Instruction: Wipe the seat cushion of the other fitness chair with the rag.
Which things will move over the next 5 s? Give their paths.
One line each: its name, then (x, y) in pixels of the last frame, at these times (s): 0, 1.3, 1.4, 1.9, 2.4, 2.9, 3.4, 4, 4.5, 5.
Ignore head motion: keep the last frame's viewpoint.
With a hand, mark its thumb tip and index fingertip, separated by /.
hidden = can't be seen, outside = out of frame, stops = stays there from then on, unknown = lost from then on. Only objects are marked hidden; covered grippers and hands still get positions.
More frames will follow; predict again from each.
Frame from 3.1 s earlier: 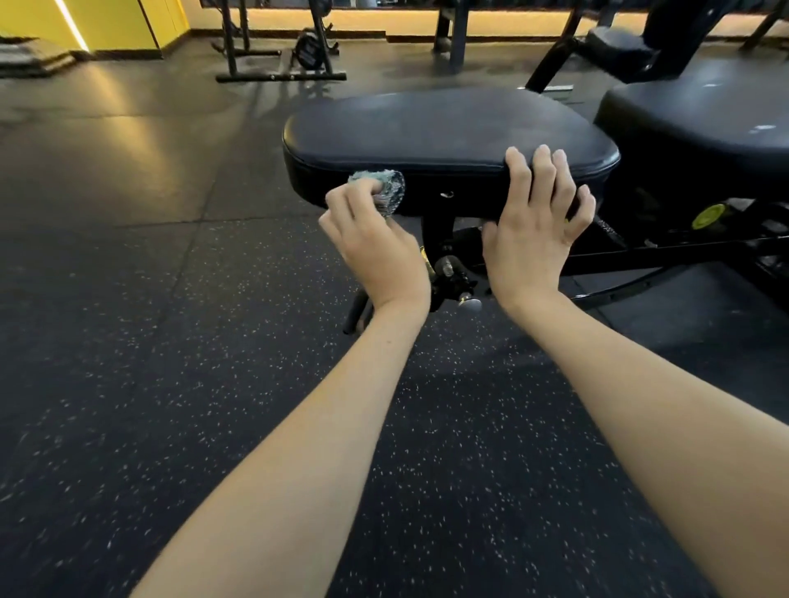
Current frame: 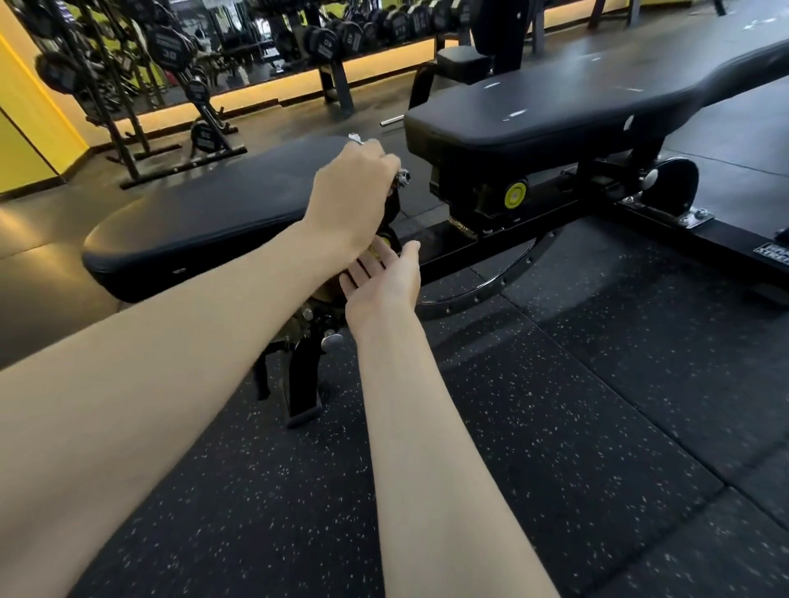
light green rag with black mesh side: (397, 174) (277, 282) (297, 255) (293, 231) (393, 186) (276, 225) (141, 263) (285, 256) (189, 281) (130, 290)
left hand: (358, 175)/(380, 166) (251, 273)/(274, 266) (273, 251)/(290, 235) (258, 245)/(279, 218) (349, 197)/(373, 174) (226, 243)/(255, 218) (99, 287)/(129, 246) (263, 275)/(269, 259) (187, 309)/(177, 285) (142, 318)/(117, 289)
right hand: (410, 243)/(365, 239) (381, 251)/(350, 252) (376, 253)/(348, 252) (364, 261)/(367, 239) (379, 284)/(367, 273) (342, 278)/(371, 235) (286, 289)/(303, 270) (302, 270)/(298, 265) (278, 266)/(286, 266) (274, 268)/(283, 267)

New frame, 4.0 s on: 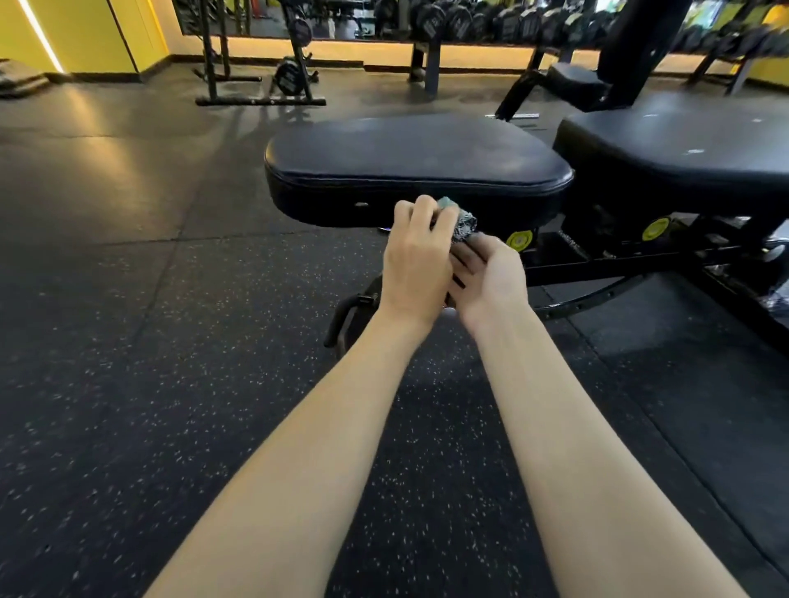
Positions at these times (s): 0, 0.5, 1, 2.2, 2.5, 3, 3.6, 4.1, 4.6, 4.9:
light green rag with black mesh side: (459, 219) (365, 215) (313, 207) (330, 221) (361, 207) (324, 211) (390, 219) (485, 220) (247, 218) (283, 190)
left hand: (430, 231)/(442, 217) (353, 241)/(353, 215) (312, 237)/(303, 202) (336, 228)/(325, 205) (360, 236)/(358, 199) (323, 248)/(321, 203) (371, 247)/(382, 212) (459, 229)/(473, 216) (255, 242)/(239, 211) (283, 214)/(271, 187)
right hand: (469, 237)/(455, 231) (455, 226)/(445, 229) (452, 227)/(443, 228) (470, 226)/(446, 231) (474, 222)/(449, 232) (481, 219)/(452, 234) (515, 226)/(469, 231) (544, 227)/(501, 236) (389, 238)/(386, 222) (359, 222)/(349, 188)

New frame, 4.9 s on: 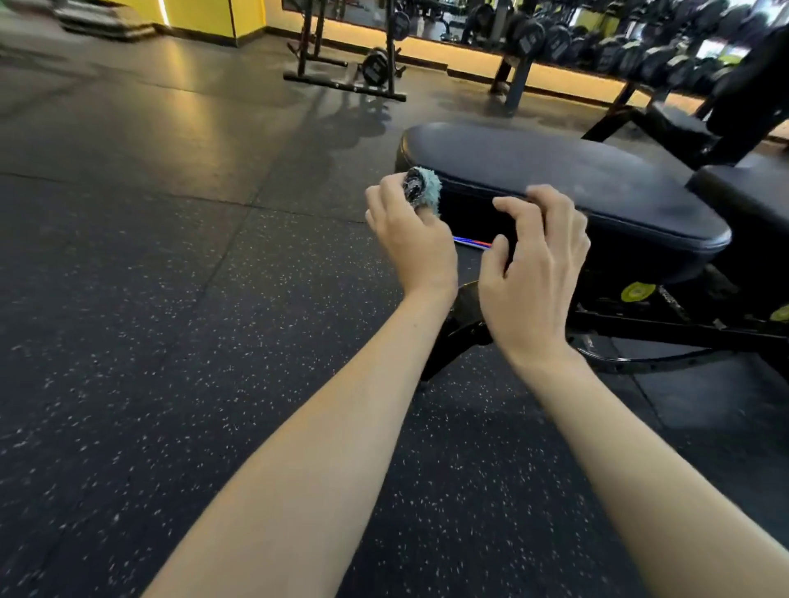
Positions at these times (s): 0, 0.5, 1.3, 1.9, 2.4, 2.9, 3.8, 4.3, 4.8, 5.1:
light green rag with black mesh side: (422, 190) (354, 188) (386, 184) (416, 129) (388, 165) (409, 140) (447, 140) (438, 138) (541, 145) (498, 151)
left hand: (414, 214)/(411, 185) (355, 194)/(347, 167) (382, 193)/(379, 171) (409, 132)/(421, 128) (380, 177)/(389, 155) (392, 149)/(413, 140) (433, 146)/(459, 134) (423, 148)/(452, 131) (518, 151)/(553, 141) (477, 156)/(506, 147)
right hand: (504, 242)/(501, 204) (453, 183)/(457, 168) (463, 201)/(461, 183) (457, 181)/(457, 182) (453, 151)/(473, 150) (450, 150)/(471, 148) (450, 148)/(469, 157) (487, 125)/(510, 136) (502, 123)/(522, 133) (537, 135)/(565, 142)

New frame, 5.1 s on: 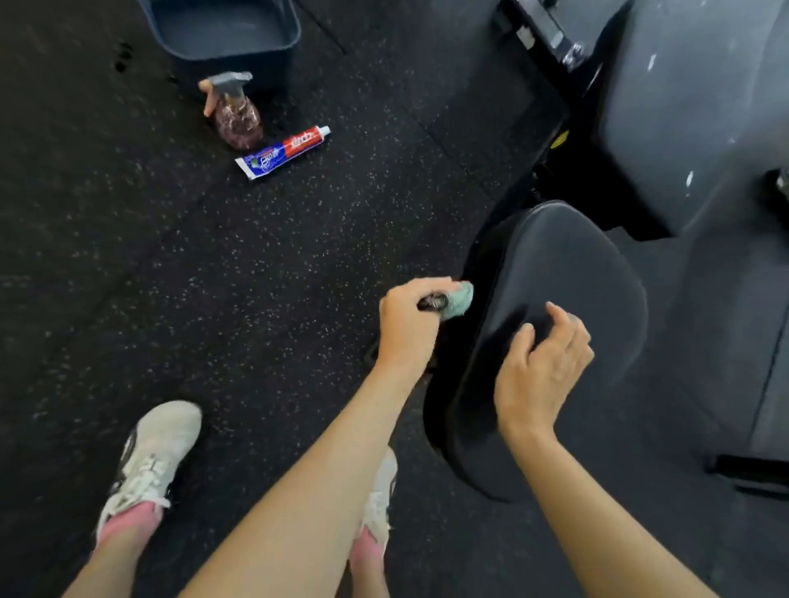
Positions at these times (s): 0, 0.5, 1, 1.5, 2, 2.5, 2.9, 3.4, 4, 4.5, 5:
light green rag with black mesh side: (450, 300) (464, 330) (482, 231) (497, 234) (572, 196) (557, 285) (495, 404) (509, 355) (501, 349) (503, 300) (526, 256)
left hand: (427, 314)/(450, 282) (437, 338)/(469, 315) (455, 252)/(482, 227) (477, 250)/(500, 218) (544, 188)/(573, 189) (534, 280)/(559, 266) (462, 375)/(502, 384) (486, 338)/(510, 340) (458, 336)/(505, 339) (470, 297)/(496, 299) (500, 243)/(527, 247)
right hand: (529, 328)/(547, 307) (512, 335)/(520, 313) (533, 312)/(532, 299) (559, 278)/(576, 261) (544, 286)/(569, 275) (548, 369)/(573, 378) (518, 481)/(531, 506) (508, 523)/(491, 498) (490, 510)/(478, 502) (486, 508)/(477, 500) (488, 501)/(481, 494)

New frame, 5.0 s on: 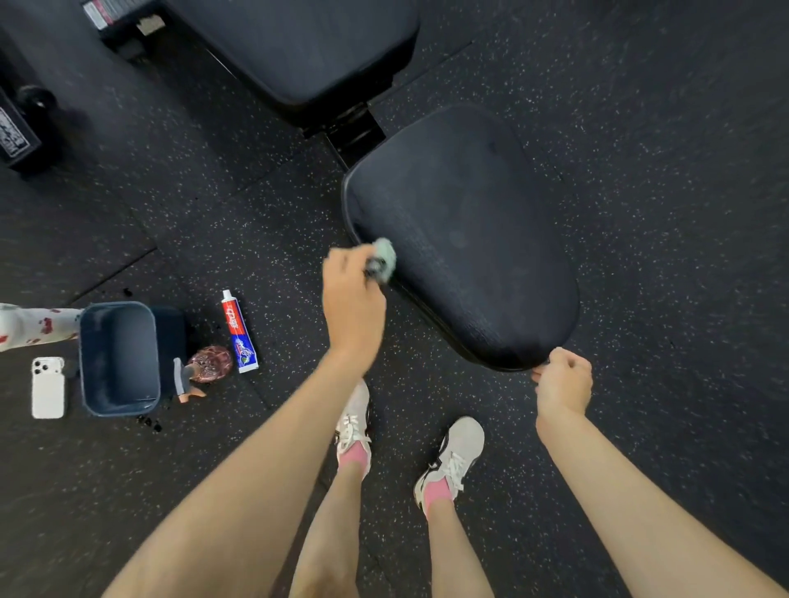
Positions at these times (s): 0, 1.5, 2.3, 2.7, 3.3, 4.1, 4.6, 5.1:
light green rag with black mesh side: (381, 260) (503, 296) (468, 231) (552, 350) (541, 290) (433, 140) (572, 322) (573, 241)
left hand: (363, 282)/(374, 256) (469, 298)/(492, 287) (446, 253)/(463, 222) (521, 364)/(550, 341) (499, 294)/(546, 276) (416, 152)/(425, 126) (533, 341)/(564, 318) (530, 253)/(561, 238)
right hand: (556, 356)/(553, 349) (549, 343)/(550, 344) (561, 347)/(555, 341) (588, 350)/(556, 346) (599, 341)/(567, 342) (590, 334)/(575, 342) (617, 339)/(580, 332) (618, 325)/(586, 332)

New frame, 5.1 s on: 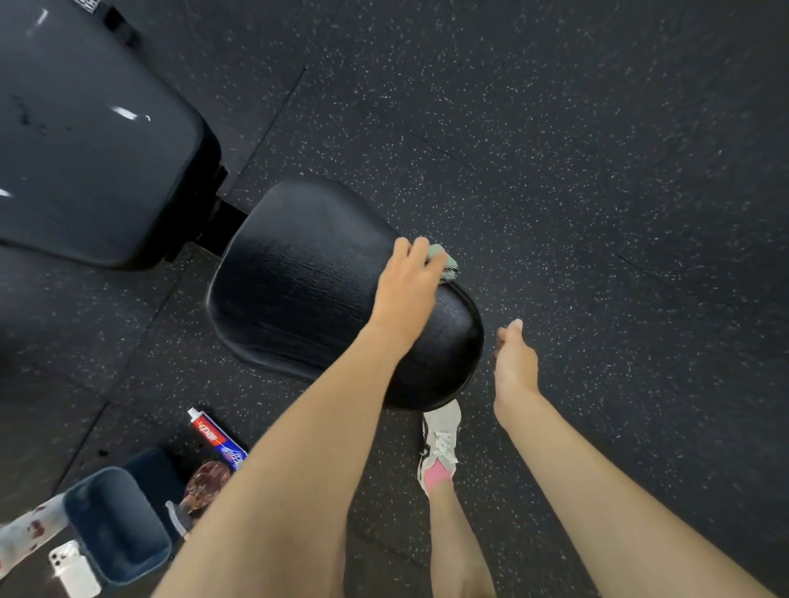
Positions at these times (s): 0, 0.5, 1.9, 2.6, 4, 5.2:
light green rag with black mesh side: (441, 263) (285, 182) (351, 285) (418, 301) hidden hidden
left hand: (410, 290)/(429, 265) (262, 202)/(276, 170) (322, 299)/(348, 280) (399, 327)/(409, 287) unknown
right hand: (516, 323)/(499, 331) (484, 296)/(471, 307) (490, 319)/(495, 317) (500, 335)/(489, 335) unknown

